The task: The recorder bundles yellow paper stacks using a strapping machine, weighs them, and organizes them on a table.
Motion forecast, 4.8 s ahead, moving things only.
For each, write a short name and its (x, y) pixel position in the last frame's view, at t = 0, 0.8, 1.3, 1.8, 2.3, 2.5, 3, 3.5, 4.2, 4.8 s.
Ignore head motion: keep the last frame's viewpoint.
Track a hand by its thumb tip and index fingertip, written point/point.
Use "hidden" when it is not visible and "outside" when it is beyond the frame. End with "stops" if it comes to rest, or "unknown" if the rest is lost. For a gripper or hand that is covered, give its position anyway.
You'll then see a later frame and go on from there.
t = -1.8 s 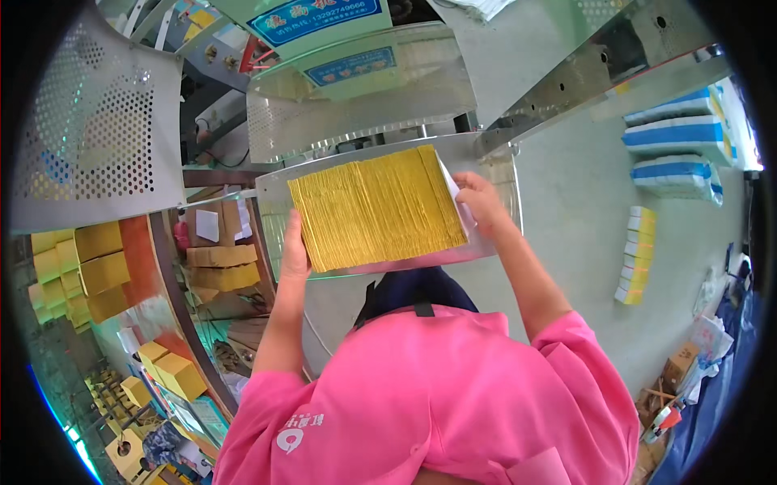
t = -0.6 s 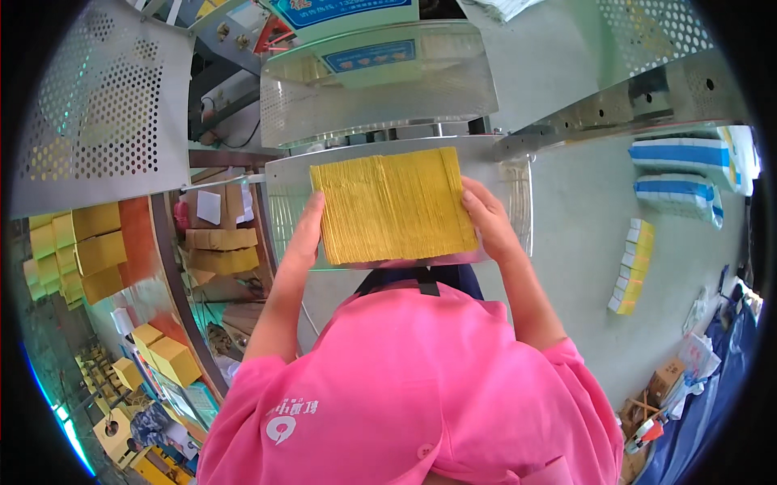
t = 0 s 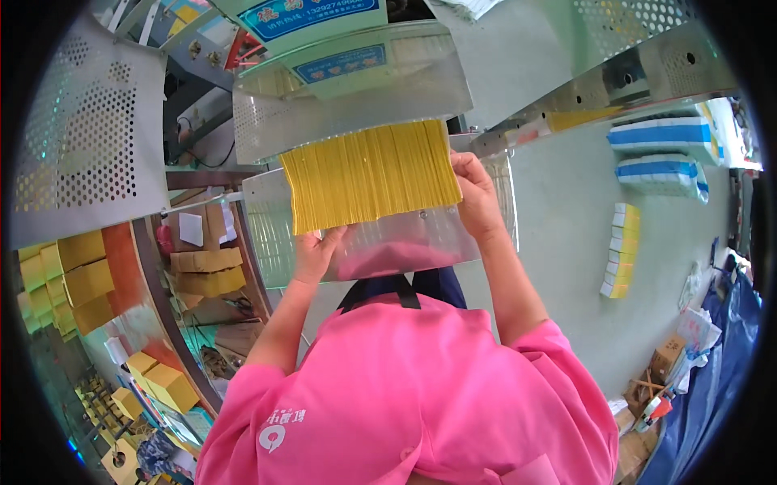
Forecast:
yellow paper stack with white end sheets: (371, 175) (420, 159) (426, 157) (421, 162) (402, 162) (395, 211) (398, 212) (395, 194) (392, 135) (401, 129)
left hand: (343, 228)/(336, 210) (384, 209)/(356, 167) (391, 208)/(366, 168) (381, 207)/(352, 166) (352, 198)/(345, 174) (344, 205)/(343, 205) (310, 207)/(322, 203) (312, 191)/(337, 177) (322, 151)/(330, 133) (335, 128)/(354, 120)
right hand: (448, 180)/(444, 169) (427, 155)/(428, 105) (384, 164)/(381, 102) (518, 199)/(535, 168) (468, 188)/(472, 180) (454, 193)/(461, 196) (474, 188)/(461, 178) (471, 176)/(452, 155) (469, 123)/(455, 108) (471, 120)/(455, 108)

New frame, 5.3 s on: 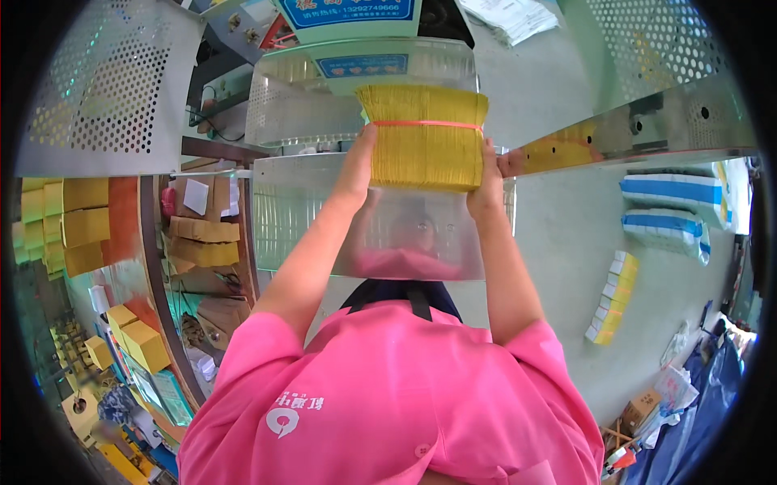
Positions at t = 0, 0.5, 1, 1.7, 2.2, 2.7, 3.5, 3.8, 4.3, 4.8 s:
yellow paper stack with white end sheets: (425, 137) (393, 178) (363, 232) (382, 227) (402, 191) (391, 199) (404, 198) (399, 199) (393, 201) (385, 207)
left hand: (368, 126)/(384, 124) (325, 182)/(345, 173) (300, 247)/(308, 241) (306, 224)/(325, 221) (331, 219)/(336, 189) (347, 209)/(357, 194) (352, 205)/(351, 204) (348, 204)/(347, 202) (349, 208)/(348, 202) (306, 185)/(321, 176)
right hand: (484, 143)/(471, 137) (461, 173)/(449, 158) (440, 216)/(438, 205) (444, 198)/(436, 196) (477, 199)/(472, 181) (425, 179)/(412, 140) (376, 213)/(346, 193) (374, 212)/(344, 193) (374, 213)/(345, 194) (381, 209)/(352, 179)

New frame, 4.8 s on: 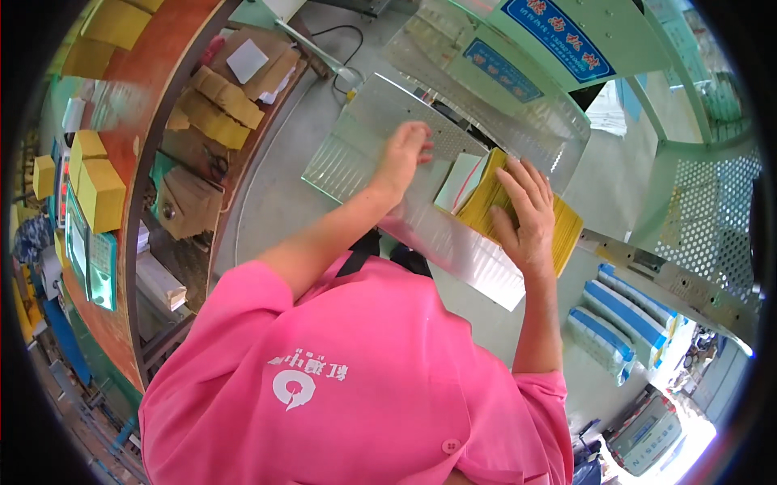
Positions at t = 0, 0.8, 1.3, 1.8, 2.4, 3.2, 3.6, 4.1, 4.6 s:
yellow paper stack with white end sheets: (512, 211) (520, 216) (499, 279) (489, 266) (468, 422) (500, 447) (492, 421) (492, 403) (491, 402)
left hand: (425, 133)/(437, 134) (451, 173)/(454, 150) (442, 164)/(455, 190) (444, 173)/(447, 171) (490, 385)/(480, 381) (505, 431)/(504, 422) (486, 413)/(483, 404) (483, 396)/(481, 388) (488, 391)/(488, 382)
right hand: (502, 209)/(505, 172) (535, 239)/(531, 221) (515, 266)/(503, 265) (521, 267)/(519, 253) (466, 415)/(469, 400) (489, 444)/(489, 438) (484, 420)/(485, 415) (490, 400)/(494, 394) (484, 407)/(478, 400)

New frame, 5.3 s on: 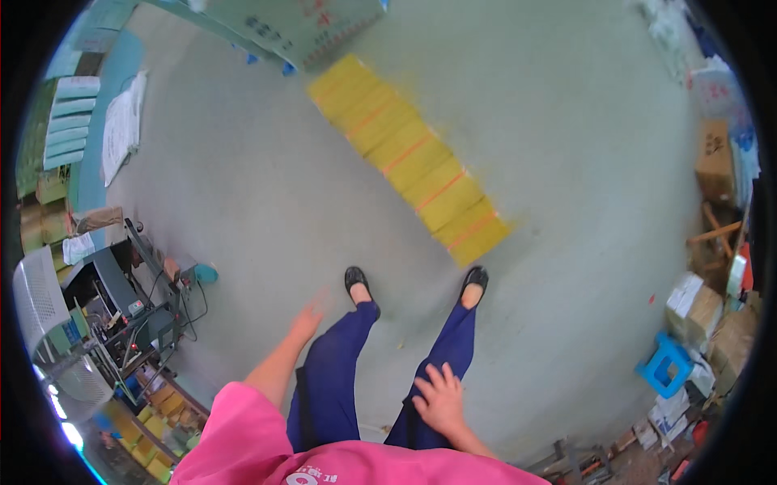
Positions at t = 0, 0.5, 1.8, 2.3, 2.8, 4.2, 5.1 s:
white paper sheet: hidden hidden hidden hidden hidden (135, 401) (172, 477)
left hand: (316, 314)/(307, 302) (348, 436)/(355, 431) (264, 467)/(267, 461) (184, 483)/outside (188, 482)/(185, 484) (184, 484)/(185, 484) outside
right hand: (413, 397)/(416, 378) (427, 349)/(416, 337) (195, 350)/(195, 348) (191, 423)/(195, 421) (145, 386)/(141, 379) (131, 401)/(131, 397) (170, 475)/(169, 472)

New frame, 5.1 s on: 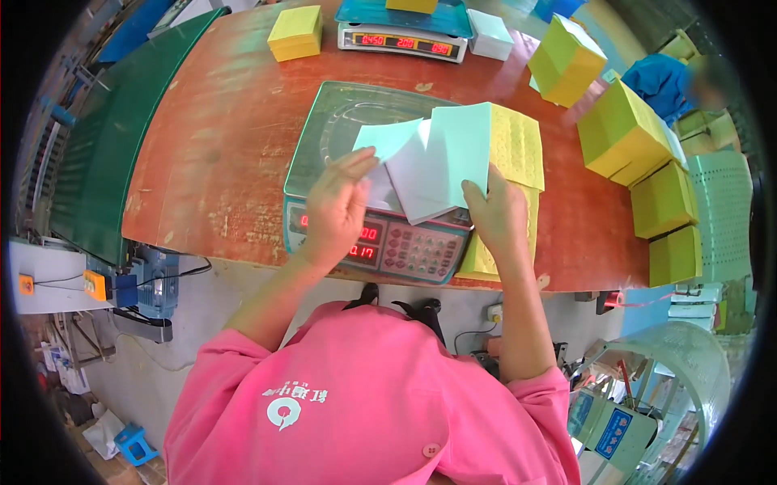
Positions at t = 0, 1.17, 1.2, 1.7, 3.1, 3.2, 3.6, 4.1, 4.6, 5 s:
white paper sheet: (460, 152) (483, 146) (499, 162) (630, 235) (617, 237) (617, 237) (617, 236) (618, 237) (632, 238) (629, 242)
white paper sheet: (410, 173) (462, 131) (472, 121) (613, 239) (669, 184) (669, 182) (669, 181) (669, 183) (671, 188) (669, 208)
left hand: (362, 175)/(369, 158) (458, 213)/(477, 182) (480, 228)/(500, 198) (621, 239)/(617, 231) (668, 167)/(672, 158) (667, 166)/(671, 158) (668, 167)/(671, 158) (668, 167)/(670, 162) (686, 174)/(681, 168) (674, 199)/(673, 189)
right hand: (468, 188)/(475, 182) (515, 197)/(505, 185) (516, 201)/(508, 188) (620, 267)/(622, 260) (620, 254)/(624, 248) (620, 254)/(624, 248) (621, 255)/(623, 248) (622, 255)/(624, 249) (640, 254)/(640, 251) (640, 245)/(639, 243)

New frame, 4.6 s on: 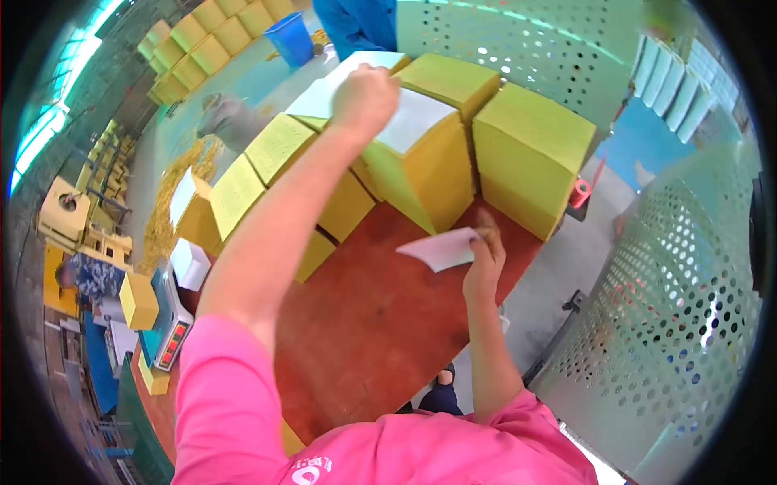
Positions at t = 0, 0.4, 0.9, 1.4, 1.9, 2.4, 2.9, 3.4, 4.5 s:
yellow paper stack: (420, 167) (424, 163) (415, 209) (370, 394) (334, 483) (366, 388) (375, 370) stops
white paper sheet: (439, 249) (478, 211) (457, 260) (480, 372) (477, 367) (473, 362) (458, 335) hidden hidden
white paper sheet: (413, 120) (453, 125) (443, 160) (406, 341) (362, 456) (317, 392) (306, 400) hidden hidden
left hand: (391, 83)/(382, 86) (439, 113)/(429, 103) (435, 149)/(428, 145) (416, 334)/(407, 310) (370, 461)/(362, 437) (314, 384)/(302, 366) (297, 378)/(301, 357) (301, 380)/(303, 358) (309, 380)/(308, 358)
right hand: (474, 243)/(471, 240) (490, 200)/(493, 191) (479, 250)/(484, 233) (454, 347)/(449, 324) (452, 381)/(443, 366) (477, 355)/(456, 339) (470, 350)/(456, 336) (450, 355)/(445, 336) (449, 350)/(439, 343)

